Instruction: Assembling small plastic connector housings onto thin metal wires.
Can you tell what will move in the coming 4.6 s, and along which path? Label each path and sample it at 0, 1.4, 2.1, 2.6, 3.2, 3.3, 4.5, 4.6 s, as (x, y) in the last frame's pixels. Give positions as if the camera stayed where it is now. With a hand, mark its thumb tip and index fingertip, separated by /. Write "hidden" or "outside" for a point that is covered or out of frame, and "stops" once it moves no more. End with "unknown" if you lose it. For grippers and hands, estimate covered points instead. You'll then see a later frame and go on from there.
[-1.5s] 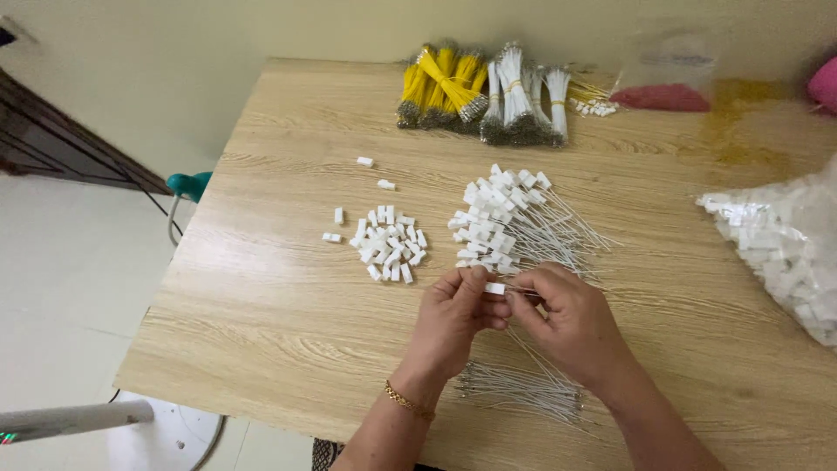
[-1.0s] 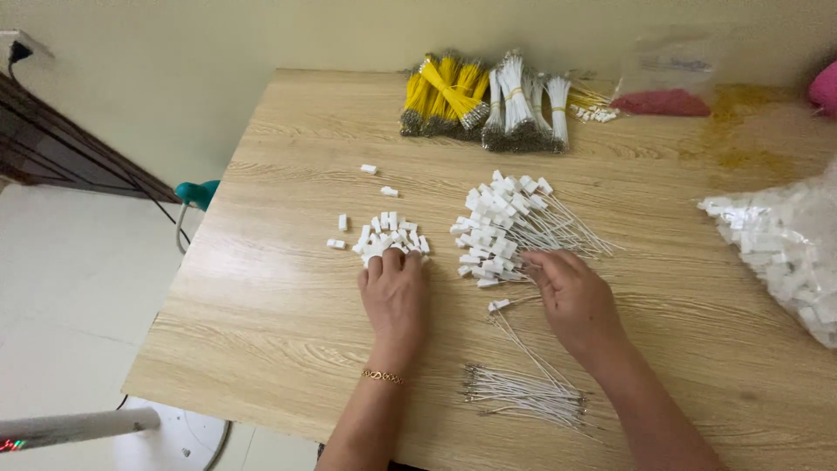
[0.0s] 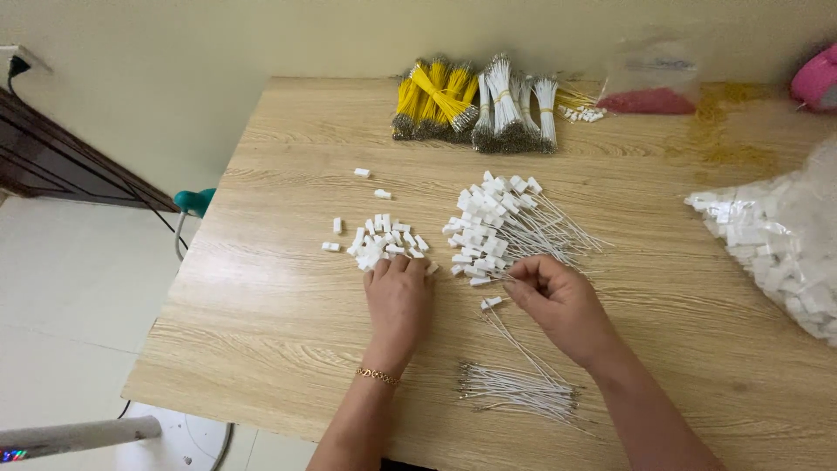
white connector housing: hidden (481, 281) (485, 279) (494, 292) stops
white connector housing: hidden hidden hidden hidden (407, 276) (410, 277) (471, 296) (472, 297)
thin white wire: (510, 277) (515, 288) (517, 285) (526, 293) hidden hidden hidden hidden
thin white wire: hidden hidden hidden hidden (503, 280) (504, 281) (514, 295) (514, 295)
left hand: (430, 275)/(424, 265) (471, 286)/(479, 275) (479, 282)/(486, 272) (398, 293)/(380, 283) (411, 283)/(404, 266) (411, 287)/(408, 275) (475, 301)/(477, 290) (476, 301)/(478, 290)
right hand: (508, 286)/(506, 281) (507, 297)/(504, 280) (504, 287)/(507, 282) (525, 264)/(520, 253) (504, 290)/(503, 282) (506, 290)/(504, 283) (502, 301)/(505, 295) (500, 302)/(504, 297)

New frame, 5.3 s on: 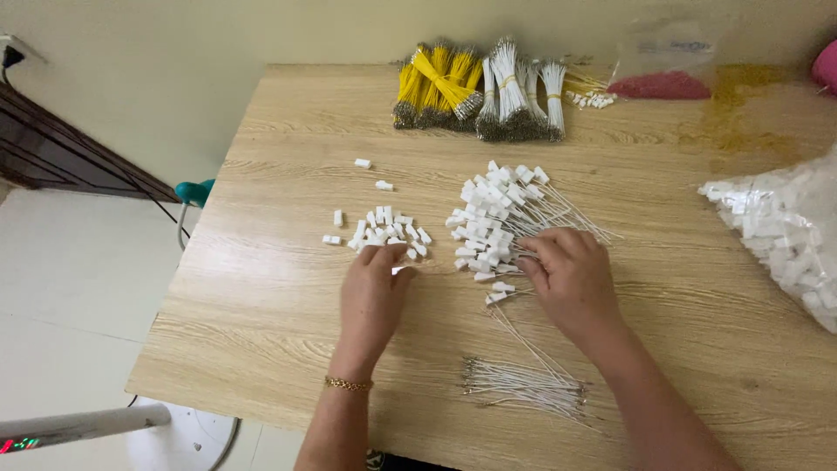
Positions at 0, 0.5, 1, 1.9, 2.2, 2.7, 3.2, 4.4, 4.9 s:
white connector housing: (399, 270) hidden hidden (483, 270) (484, 270) (478, 264) (484, 267) (507, 260) hidden
thin white wire: (528, 268) (546, 255) (546, 255) hidden hidden hidden hidden hidden hidden
few thin white wires: (528, 344) (507, 315) (491, 302) (534, 281) (531, 275) (532, 274) (525, 276) (526, 253) (511, 260)
left hand: (411, 270)/(404, 251) (403, 255)/(398, 245) (431, 262)/(433, 244) (476, 268)/(485, 252) (475, 266)/(482, 253) (464, 260)/(466, 252) (469, 262)/(472, 255) (390, 241)/(395, 229) (460, 258)/(463, 242)
right hand: (516, 263)/(521, 254) (493, 336)/(509, 320) (501, 310)/(514, 307) (513, 283)/(513, 277) (512, 279)/(509, 270) (514, 279)/(512, 269) (503, 285)/(503, 274) (528, 252)/(531, 239) (508, 271)/(502, 259)

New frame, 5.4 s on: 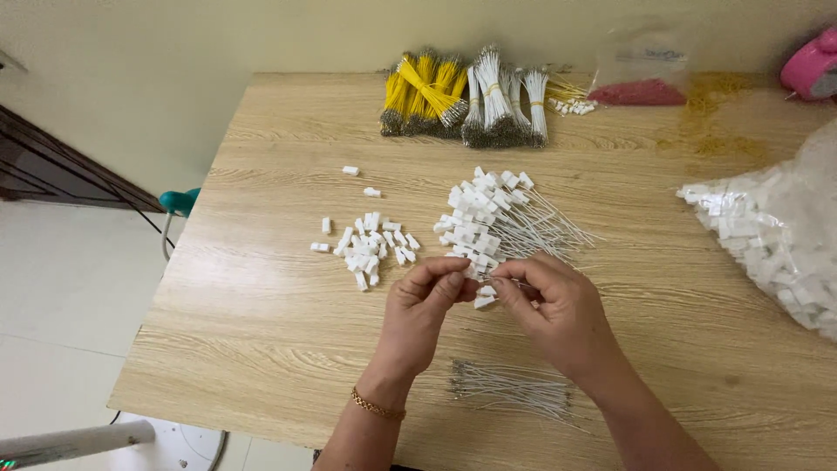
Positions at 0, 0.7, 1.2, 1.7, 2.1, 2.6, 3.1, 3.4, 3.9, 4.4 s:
white connector housing: (469, 271) (463, 280) (473, 284) (472, 276) (499, 268) (499, 268) hidden hidden hidden hidden
white connector housing: hidden hidden hidden hidden hidden (416, 257) (463, 270) (470, 275) (465, 270) (473, 274)
left hand: (456, 277)/(465, 266) (466, 285)/(474, 273) (474, 290)/(482, 276) (475, 286)/(477, 274) (372, 257)/(367, 256) (418, 264)/(413, 261) (451, 267)/(456, 254) (453, 269)/(457, 262) (451, 267)/(451, 259) (458, 271)/(457, 262)
right hand: (498, 287)/(497, 280) (492, 293)/(496, 282) (498, 295)/(500, 286) (492, 284)/(494, 282) (489, 328)/(495, 318) (499, 306)/(506, 309) (494, 298)/(493, 286) (496, 295)/(498, 285) (494, 293)/(502, 284) (494, 291)/(504, 283)

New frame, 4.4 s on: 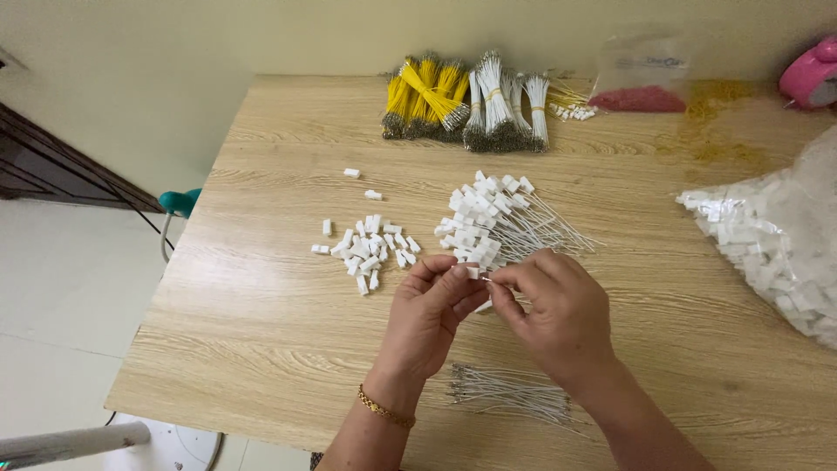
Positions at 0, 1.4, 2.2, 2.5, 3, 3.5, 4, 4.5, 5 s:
white connector housing: (471, 272) (496, 265) hidden hidden hidden hidden hidden hidden hidden
white connector housing: hidden hidden (398, 254) (472, 277) (483, 279) (489, 281) (488, 284) (481, 279) (479, 281)
small bunch of white wires: (509, 386) (509, 386) (503, 286) (515, 281) (530, 288) (530, 286) stops
left hand: (456, 269)/(455, 260) (367, 258)/(364, 250) (399, 259)/(400, 254) (461, 279)/(474, 277) (481, 285)/(486, 284) (483, 284)/(489, 288) (485, 287)/(492, 289) (462, 273)/(480, 274) (456, 270)/(479, 277)
right hand: (491, 288)/(501, 281) (473, 335)/(482, 322) (507, 299)/(507, 288) (508, 291)/(503, 283) (511, 294)/(512, 282) (509, 295)/(510, 285) (509, 288)/(504, 284) (515, 290)/(512, 287) (513, 292)/(515, 285)

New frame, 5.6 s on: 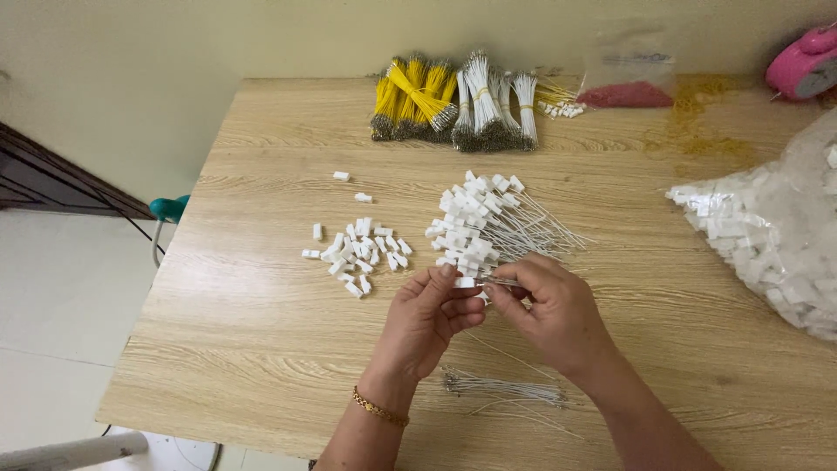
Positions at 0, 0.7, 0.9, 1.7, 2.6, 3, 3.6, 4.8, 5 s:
white connector housing: (464, 283) (478, 286) (476, 305) (467, 293) hidden hidden hidden hidden hidden
white connector housing: hidden hidden hidden hidden (465, 284) (476, 291) (467, 293) (488, 276) (488, 276)
small bunch of white wires: (507, 281) (508, 288) (501, 277) (520, 270) (509, 289) (505, 294) (506, 290) (522, 260) (515, 266)
left hand: (442, 268)/(459, 276) (461, 272)/(468, 281) (451, 277)/(453, 277) (354, 288)/(353, 281) (453, 286)/(457, 273) (464, 296)/(468, 285) (463, 296)/(465, 285) (365, 275)/(360, 268) (407, 278)/(410, 269)
right hand: (491, 294)/(493, 283) (496, 295)/(496, 285) (495, 284)/(496, 282) (508, 278)/(507, 277) (498, 297)/(496, 286) (491, 301)/(492, 291) (494, 300)/(496, 294) (520, 264)/(509, 244) (506, 279)/(498, 267)

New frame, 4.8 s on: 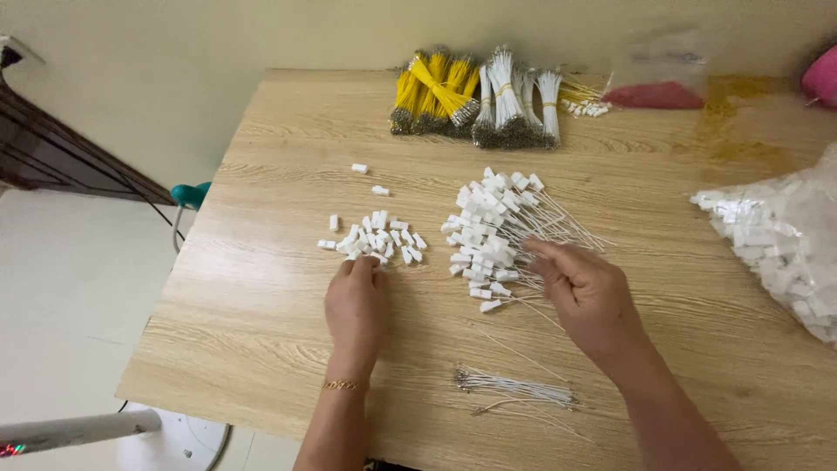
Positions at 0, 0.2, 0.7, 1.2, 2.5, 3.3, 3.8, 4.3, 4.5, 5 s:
white connector housing: hidden hidden (483, 281) (486, 288) (504, 274) hidden hidden hidden hidden hidden
white connector housing: hidden hidden hidden hidden hidden (480, 277) (483, 283) (483, 282) (487, 283) (499, 283)
small bunch of white wires: (539, 259) (531, 265) (530, 286) (520, 289) (540, 255) (527, 277) (528, 279) (526, 285) stops
left hand: (379, 269)/(374, 262) (421, 274)/(424, 265) (470, 285)/(477, 276) (473, 290)/(480, 283) (415, 259)/(406, 244) (470, 282)/(478, 270) (470, 287)/(480, 274) (469, 281)/(481, 273) (471, 283)/(482, 274) (482, 280)/(488, 274)
right hand: (537, 264)/(526, 243) (523, 278)/(514, 266) (515, 294)/(510, 286) (508, 298)/(508, 285) (534, 261)/(531, 248) (514, 289)/(510, 283) stops

